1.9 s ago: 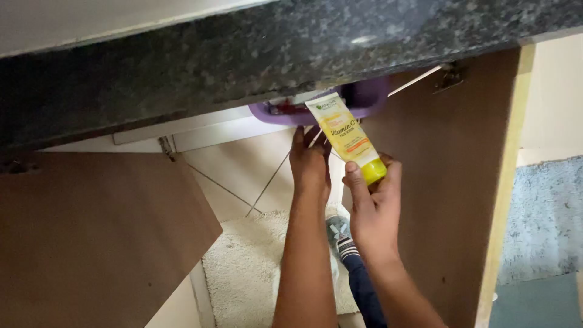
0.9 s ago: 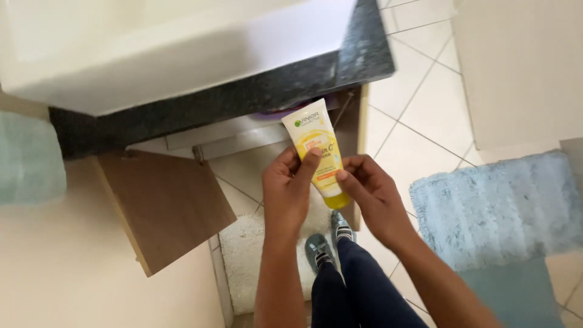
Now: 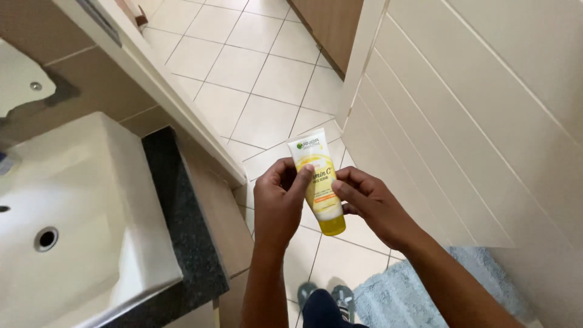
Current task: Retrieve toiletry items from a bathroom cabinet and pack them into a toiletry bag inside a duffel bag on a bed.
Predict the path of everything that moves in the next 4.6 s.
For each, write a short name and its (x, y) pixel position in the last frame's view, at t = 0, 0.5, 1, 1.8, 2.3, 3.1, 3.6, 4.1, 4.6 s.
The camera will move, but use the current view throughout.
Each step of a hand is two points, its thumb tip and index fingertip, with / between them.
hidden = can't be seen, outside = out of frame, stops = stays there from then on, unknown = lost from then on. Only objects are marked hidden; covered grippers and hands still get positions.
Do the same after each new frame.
yellow and white face scrub tube: (319, 182) (296, 47) outside outside outside outside outside outside outside
left hand: (309, 165)/(310, 168) outside/(279, 6) outside outside outside outside outside outside outside
right hand: (338, 181)/(330, 184) (301, 13)/(293, 28) outside outside outside outside outside outside outside

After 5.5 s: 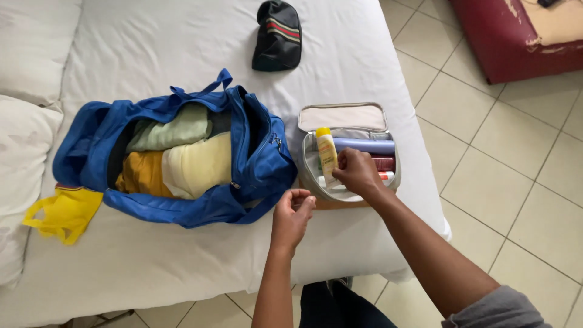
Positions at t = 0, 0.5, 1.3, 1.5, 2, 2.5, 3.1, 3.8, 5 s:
yellow and white face scrub tube: (328, 157) (313, 161) (311, 151) (311, 151) (311, 151) hidden hidden hidden hidden
tan and grey toiletry bag: (351, 162) (351, 162) (346, 169) (352, 172) (354, 165) (348, 170) (342, 175) stops
left hand: (313, 197)/(309, 194) (298, 165)/(296, 165) (308, 154)/(308, 151) (323, 143)/(321, 139) (320, 138)/(305, 125) (356, 170)/(356, 165) (372, 167)/(364, 144) (399, 192)/(397, 152) (380, 199)/(382, 203)
right hand: (335, 172)/(341, 166) (314, 173)/(317, 166) (365, 136)/(365, 138) (384, 117)/(396, 112) (394, 133)/(390, 122) (406, 140)/(389, 124) (409, 141)/(402, 141) (425, 161)/(419, 156) (384, 208)/(383, 205)

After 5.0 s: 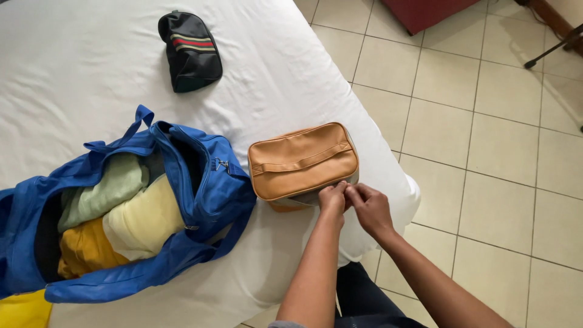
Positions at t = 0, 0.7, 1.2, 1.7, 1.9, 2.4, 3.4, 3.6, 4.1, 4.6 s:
tan and grey toiletry bag: (303, 166) (307, 169) (304, 170) (305, 164) (305, 162) (305, 158) (297, 138) (278, 92) (246, 18) (244, 63)
left hand: (343, 180)/(347, 184) (281, 205)/(284, 207) (275, 205)/(277, 208) (257, 194)/(261, 199) (255, 175)/(258, 176) (250, 146)/(249, 150) (286, 128)/(284, 125) (266, 93)/(261, 85) (245, 48)/(241, 41) (197, 39)/(192, 39)
right hand: (348, 192)/(347, 188) (352, 171)/(350, 177) (287, 191)/(282, 199) (287, 187)/(286, 196) (287, 186)/(287, 197) (286, 185)/(285, 198) (316, 129)/(314, 125) (297, 91)/(298, 84) (273, 43)/(270, 33) (233, 45)/(225, 26)

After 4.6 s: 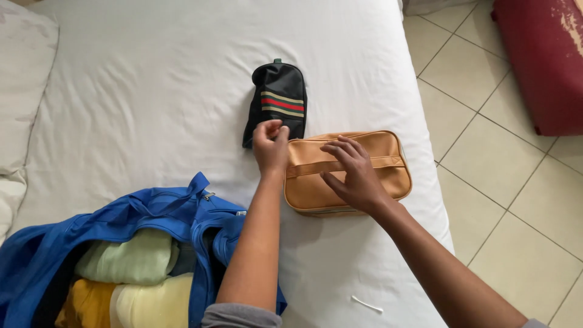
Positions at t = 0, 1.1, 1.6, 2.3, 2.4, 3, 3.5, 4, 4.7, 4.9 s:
black pouch with red and green stripe: (276, 103) (267, 75) (317, 213) outside outside outside outside outside (317, 325) (309, 312)
left hand: (284, 127)/(278, 123) (229, 115)/(237, 111) (282, 278)/(300, 276) outside outside outside (263, 299)/(271, 310) outside (279, 290)/(286, 303) (291, 311)/(293, 320)
right hand: (323, 173)/(323, 148) (327, 150)/(320, 147) (354, 255)/(337, 238) outside outside outside outside outside outside outside

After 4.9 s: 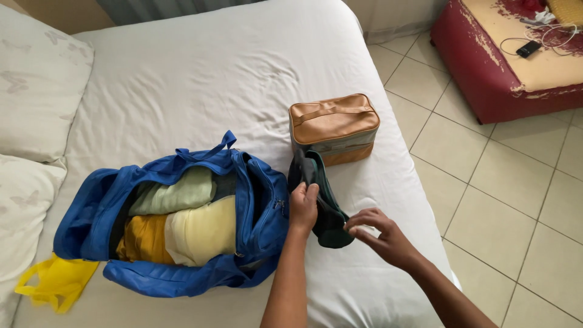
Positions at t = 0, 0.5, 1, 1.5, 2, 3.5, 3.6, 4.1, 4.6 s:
black pouch with red and green stripe: (321, 200) (330, 194) (329, 184) (331, 203) (334, 209) (333, 210) (332, 209) (334, 207) (326, 210)
left hand: (310, 182)/(311, 193) (329, 185)/(323, 195) (285, 189)/(278, 201) (306, 203)/(287, 195) (311, 213)/(297, 195) (334, 216)/(335, 206) (339, 229)/(340, 224) (340, 215)/(340, 210) (318, 230)/(319, 226)
right hand: (352, 233)/(348, 228) (329, 190)/(341, 172) (366, 187)/(374, 171) (365, 214)/(361, 195) (367, 220)/(367, 190) (324, 208)/(323, 205) (324, 210)/(322, 206) (325, 192)/(321, 188) (317, 199)/(313, 194)

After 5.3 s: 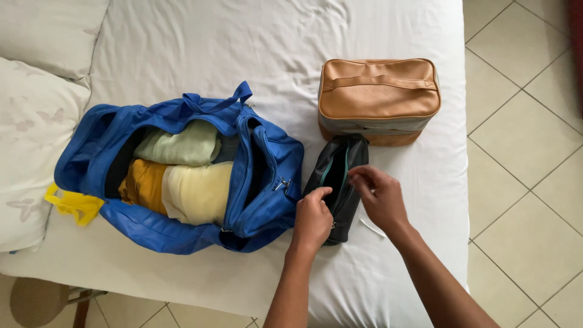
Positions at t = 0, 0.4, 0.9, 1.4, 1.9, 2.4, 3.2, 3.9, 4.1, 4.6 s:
left hand: (323, 201)/(331, 189) (324, 209)/(327, 198) (221, 280)/(224, 263) outside unknown
right hand: (354, 179)/(350, 176) (357, 196)/(355, 194) (243, 264)/(240, 255) outside unknown

